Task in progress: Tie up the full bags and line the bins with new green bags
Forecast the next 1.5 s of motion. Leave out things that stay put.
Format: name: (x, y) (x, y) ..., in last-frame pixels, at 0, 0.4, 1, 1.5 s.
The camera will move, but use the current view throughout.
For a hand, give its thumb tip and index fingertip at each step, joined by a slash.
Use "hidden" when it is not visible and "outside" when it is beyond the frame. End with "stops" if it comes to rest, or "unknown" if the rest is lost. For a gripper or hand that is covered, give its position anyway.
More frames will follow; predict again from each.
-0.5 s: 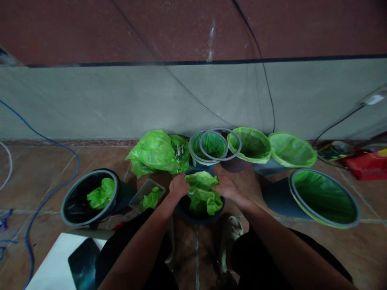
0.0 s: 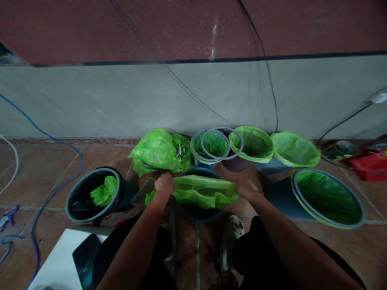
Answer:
left hand: (168, 180)/(169, 179) (171, 183)/(173, 181) (172, 183)/(175, 182) (189, 180)/(190, 177)

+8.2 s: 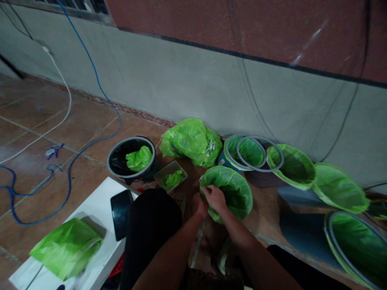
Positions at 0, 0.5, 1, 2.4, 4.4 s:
right hand: (204, 190)/(206, 192) (205, 193)/(203, 197) (209, 200)/(206, 197) (247, 208)/(247, 206) (248, 213)/(243, 210)

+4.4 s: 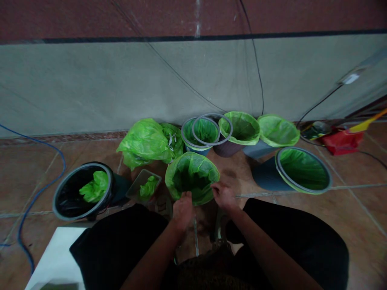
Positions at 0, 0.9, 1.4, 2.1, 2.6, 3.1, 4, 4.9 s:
left hand: (189, 204)/(190, 198) (190, 205)/(190, 205) (181, 195)/(183, 191) (197, 199)/(197, 198) (197, 200)/(197, 199) (180, 201)/(180, 204) (190, 208)/(190, 208) (174, 196)/(170, 193)
right hand: (215, 189)/(211, 189) (201, 202)/(198, 203) (208, 192)/(209, 187) (210, 180)/(207, 180) (208, 194)/(203, 193) (194, 207)/(189, 204) (209, 202)/(206, 203) unknown

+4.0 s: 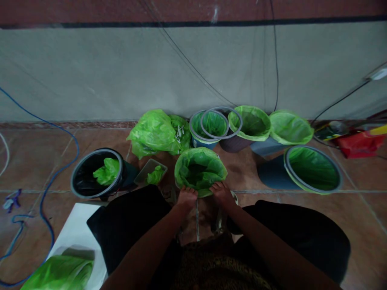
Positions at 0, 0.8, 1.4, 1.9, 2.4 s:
green plastic bin liner: (200, 171) (193, 167) stops
left hand: (194, 197)/(195, 197) (180, 185)/(176, 181) (178, 189)/(180, 189) (187, 193)/(190, 191) (186, 193)/(191, 191)

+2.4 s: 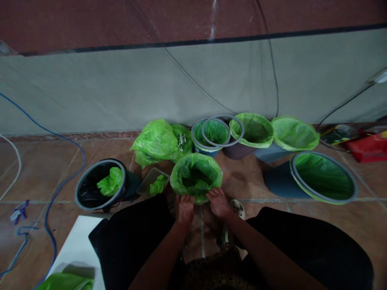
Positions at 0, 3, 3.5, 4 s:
gray plastic bin ring: (223, 130) (200, 178) (196, 178) (194, 179)
left hand: (190, 204)/(194, 201) (173, 173)/(175, 172) (173, 178)/(172, 176) (173, 180)/(172, 177)
right hand: (211, 202)/(206, 200) (223, 181)/(222, 187) (219, 178)/(220, 183) unknown

